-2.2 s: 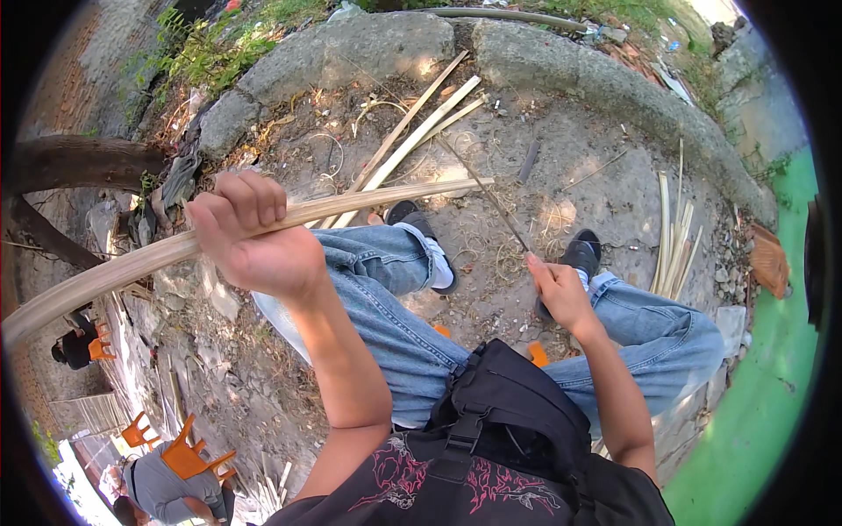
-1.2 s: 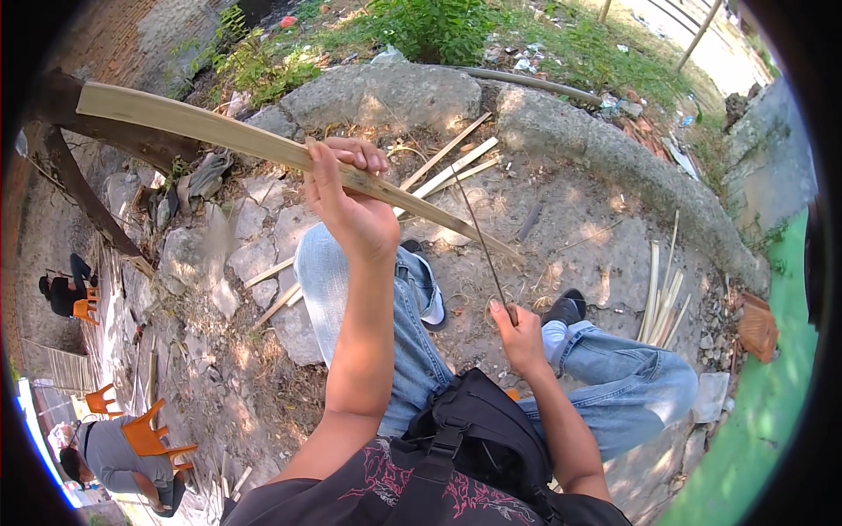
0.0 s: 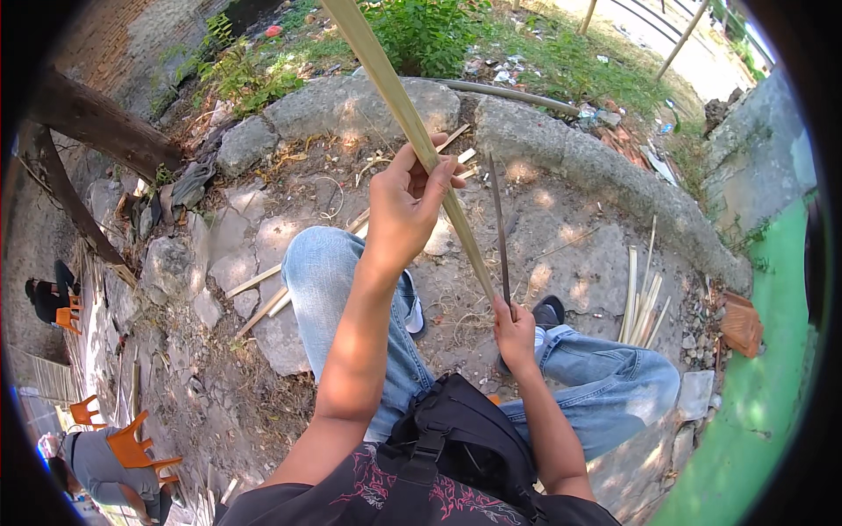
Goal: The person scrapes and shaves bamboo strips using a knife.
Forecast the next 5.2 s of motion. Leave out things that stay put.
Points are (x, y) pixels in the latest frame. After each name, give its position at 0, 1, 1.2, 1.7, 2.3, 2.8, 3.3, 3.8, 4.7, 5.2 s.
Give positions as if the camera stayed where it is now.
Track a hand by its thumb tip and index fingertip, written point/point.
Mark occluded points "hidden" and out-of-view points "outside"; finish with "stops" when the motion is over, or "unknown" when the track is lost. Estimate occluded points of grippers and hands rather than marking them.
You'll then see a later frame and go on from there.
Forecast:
long dark knife: (501, 243) (507, 254) (509, 252) (508, 241) (509, 242) (510, 239) (520, 233) (549, 225) (533, 214) (483, 266)
long pale bamboo strip: (424, 147) (481, 167) (494, 167) (480, 156) (467, 160) (423, 146) (471, 147) (513, 146) (502, 213) (477, 313)
left hand: (449, 159)/(442, 139) (485, 185)/(496, 159) (494, 206)/(516, 179) (483, 195)/(499, 184) (460, 164)/(494, 175) (453, 152)/(443, 131) (481, 161)/(480, 162) (520, 185)/(505, 171) unknown
right hand: (497, 295)/(497, 321) (498, 294)/(498, 320) (500, 295)/(499, 321) (500, 295)/(498, 320) (501, 295)/(498, 320) (502, 294)/(498, 318) (509, 293)/(509, 315) (536, 292)/(523, 314) (545, 294)/(519, 324) (520, 363)/(508, 394)

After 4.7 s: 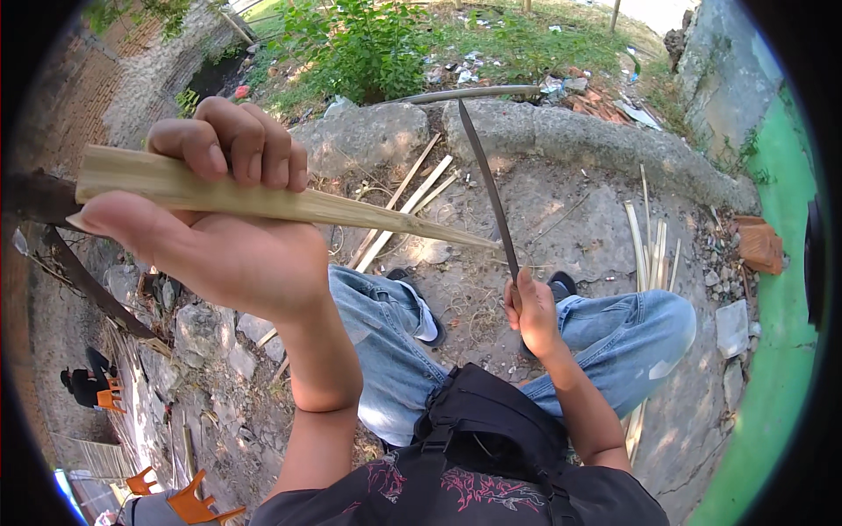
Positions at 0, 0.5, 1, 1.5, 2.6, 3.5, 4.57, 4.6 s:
long dark knife: (495, 200) (452, 258) (457, 304) (444, 305) (405, 300) (408, 292) (405, 289) (424, 278)
long pale bamboo strip: (355, 214) (395, 289) (427, 300) (436, 291) (460, 301) (464, 293) (461, 296) (458, 299)
left hand: (90, 208)/(206, 176) (135, 385)/(242, 340) (138, 410)/(249, 399) (93, 380)/(242, 375) (123, 440)/(272, 412) (131, 441)/(272, 414) (184, 484)/(288, 444) (181, 482)/(287, 443)
right hand: (525, 270)/(511, 304) (505, 337)/(509, 370) (508, 360)/(520, 391) (505, 381)/(515, 411) (486, 376)/(486, 407) (481, 372)/(490, 398) stops

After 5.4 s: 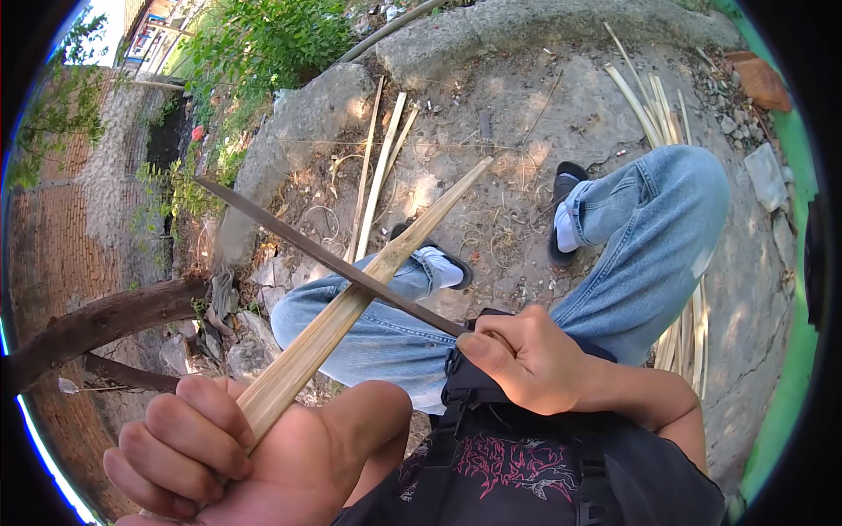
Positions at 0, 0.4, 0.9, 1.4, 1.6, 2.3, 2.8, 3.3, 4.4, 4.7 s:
long dark knife: (349, 271) (336, 288) (330, 299) (352, 285) (348, 263) (351, 266) (381, 237) (430, 209) (329, 73) outside
long pale bamboo strip: (358, 292) (359, 293) (359, 292) (358, 290) (352, 281) (352, 278) (361, 276) (351, 278) (248, 246) (411, 30)
right hand: (464, 325)/(501, 350) (459, 362)/(498, 377) (462, 348)/(497, 364) (463, 341)/(487, 357) (455, 338)/(489, 356) (450, 333)/(487, 346) (459, 304)/(493, 326) (479, 261)/(501, 289) (391, 222)/(433, 189) (410, 54)/(454, 62)

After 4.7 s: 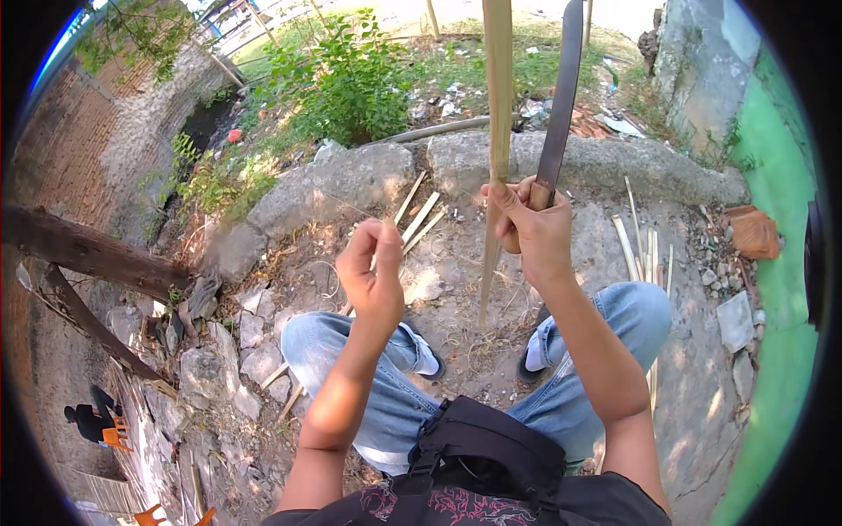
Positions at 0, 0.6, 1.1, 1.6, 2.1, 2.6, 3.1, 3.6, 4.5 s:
long dark knife: (562, 112) (651, 199) (594, 216) (495, 253) (481, 290) (429, 300) (417, 294) (437, 295) (429, 283)
long pale bamboo strip: (499, 171) (555, 214) (455, 220) (330, 289) (293, 283) (292, 293) (311, 284) (321, 274) (318, 245)
left hand: (377, 236)/(393, 248) (478, 286)/(482, 270) (395, 233)/(398, 212) (293, 260)/(325, 278) (340, 255)/(357, 273) (282, 257)/(304, 288) (285, 251)/(316, 281) (287, 241)/(315, 274) (300, 212)/(333, 243)
right hand: (492, 189)/(515, 205) (610, 176)/(607, 198) (568, 195)/(562, 203) (483, 254)/(486, 276) (476, 323)/(488, 338) (450, 322)/(463, 352) (444, 323)/(458, 354) (454, 319)/(462, 353) (449, 309)/(457, 345)

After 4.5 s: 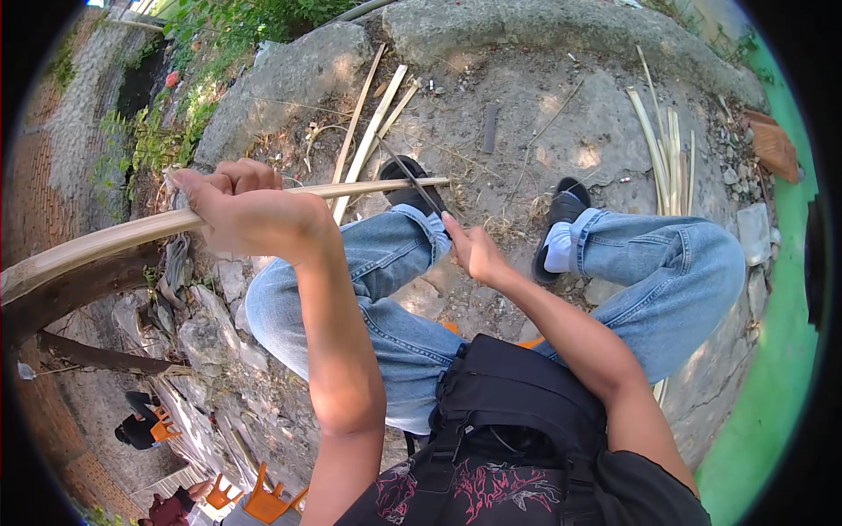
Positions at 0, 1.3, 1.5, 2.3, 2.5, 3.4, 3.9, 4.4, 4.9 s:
long dark knife: (416, 181) (420, 177) (422, 176) (423, 155) (420, 178) (435, 187) (423, 182) (450, 186) (507, 193)
long pale bamboo strip: (217, 214) (231, 213) (234, 210) (235, 213) (238, 213) (232, 218) (235, 213) (249, 190) (195, 201)
left hand: (174, 177)/(239, 200) (186, 155)/(245, 189) (187, 154)/(246, 188) (185, 151)/(237, 185) (187, 162)/(237, 193) (185, 159)/(233, 190) (185, 154)/(231, 195) (235, 130)/(271, 178) (154, 243)/(212, 194)
right hand: (447, 213)/(464, 254) (451, 211)/(463, 256) (451, 211)/(462, 253) (454, 208)/(468, 251) (452, 209)/(467, 252) (458, 212)/(474, 252) (457, 220)/(470, 254) (471, 221)/(485, 254) (541, 247)/(553, 224)

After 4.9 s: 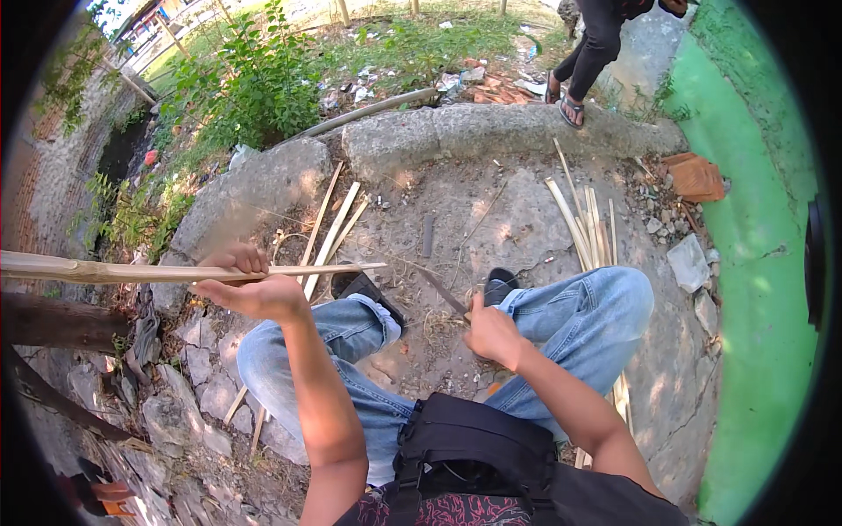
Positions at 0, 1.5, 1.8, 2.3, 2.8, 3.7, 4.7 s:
long dark knife: (438, 285) (596, 245) (678, 302) (610, 368) (619, 348) (399, 127) (435, 276)
long pale bamboo strip: (197, 274) (334, 252) (334, 252) hidden hidden hidden hidden
flat pale bamboo strip: hidden hidden hidden hidden (587, 420) (365, 190) (227, 255)
left hand: (191, 283)/(230, 263) (238, 345)/(248, 334) (188, 337)/(197, 319) (186, 323)/(202, 297) (257, 294)/(277, 282) (214, 208)/(238, 214) (242, 236)/(256, 239)
right hand: (471, 325)/(479, 305) (593, 269)/(607, 282) (663, 329)/(667, 343) (581, 395)/(595, 395) (603, 388)/(613, 385) (468, 204)/(475, 176) (444, 288)/(469, 300)

